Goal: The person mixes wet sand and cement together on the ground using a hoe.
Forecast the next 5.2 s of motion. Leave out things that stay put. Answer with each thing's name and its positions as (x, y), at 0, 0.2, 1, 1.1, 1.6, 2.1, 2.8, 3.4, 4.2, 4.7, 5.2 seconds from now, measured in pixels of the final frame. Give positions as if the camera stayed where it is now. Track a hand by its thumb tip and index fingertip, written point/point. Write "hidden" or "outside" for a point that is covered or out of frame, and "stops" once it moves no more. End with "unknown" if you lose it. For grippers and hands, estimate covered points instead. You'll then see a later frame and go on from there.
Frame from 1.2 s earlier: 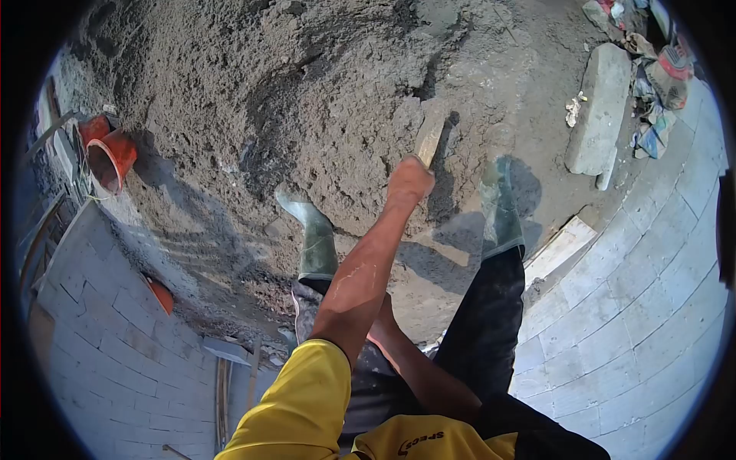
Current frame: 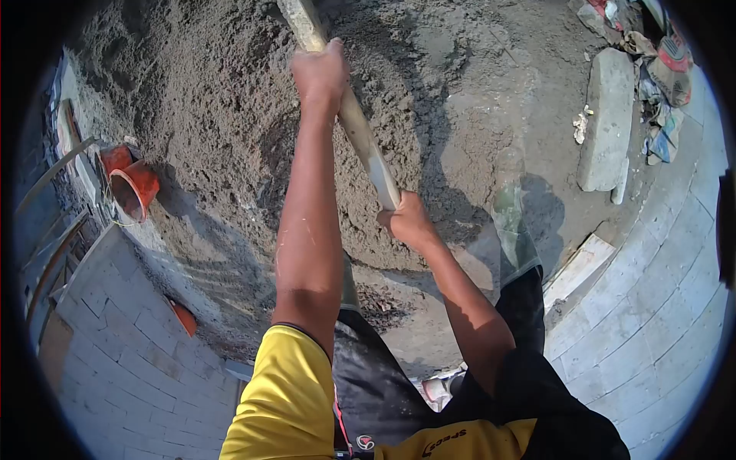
wooden-handled hoe: (340, 98) (375, 175) (359, 217) (261, 234) (361, 219) (295, 154) (253, 201) (192, 238) (379, 223) (357, 173) (399, 201)
left hand: (338, 44)/(341, 56) (390, 171)/(392, 182) (387, 231)/(385, 236) (302, 235)/(302, 243) (378, 221)/(382, 227) (290, 125)/(292, 131) (237, 175)/(237, 180) (190, 218)/(194, 223) (399, 217)/(400, 220) (368, 176)/(369, 182) (410, 210)/(408, 213)
right hand: (380, 217)/(384, 209) (424, 303)/(429, 291) (422, 337)/(427, 326) (405, 311)/(410, 301) (443, 339)/(451, 324) (365, 247)/(371, 234) (334, 255)/(338, 245) (325, 290)/(327, 273) (481, 353)/(485, 329) (434, 276)/(441, 265) (402, 346)/(407, 339)

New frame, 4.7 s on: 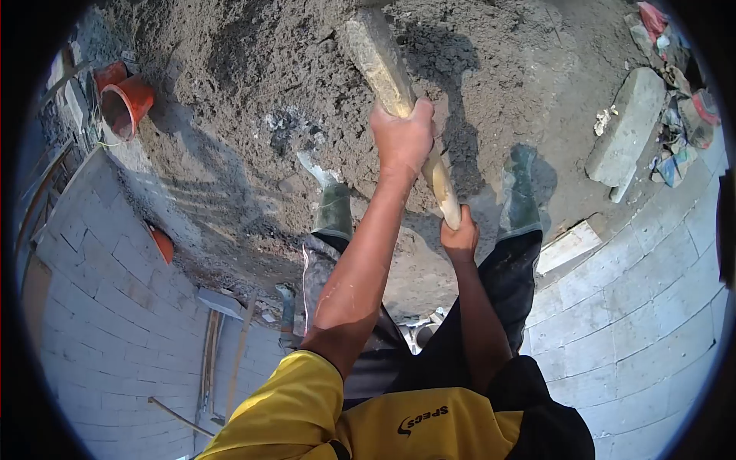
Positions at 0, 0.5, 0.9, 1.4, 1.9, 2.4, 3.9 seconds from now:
wooden-handled hoe: (397, 98) (429, 137) (357, 51) (292, 118) (397, 158) (467, 114) (386, 173)
left hand: (423, 101)/(422, 106) (439, 148)/(435, 150) outside (318, 125)/(312, 132) (421, 178)/(410, 173) (472, 139)/(463, 128) (417, 181)/(417, 182)
right hand: (446, 219)/(456, 209) (405, 286)/(411, 280) (401, 166)/(409, 156) (402, 251)/(413, 238) (421, 296)/(429, 288) (396, 237)/(389, 230) (458, 317)/(468, 301)

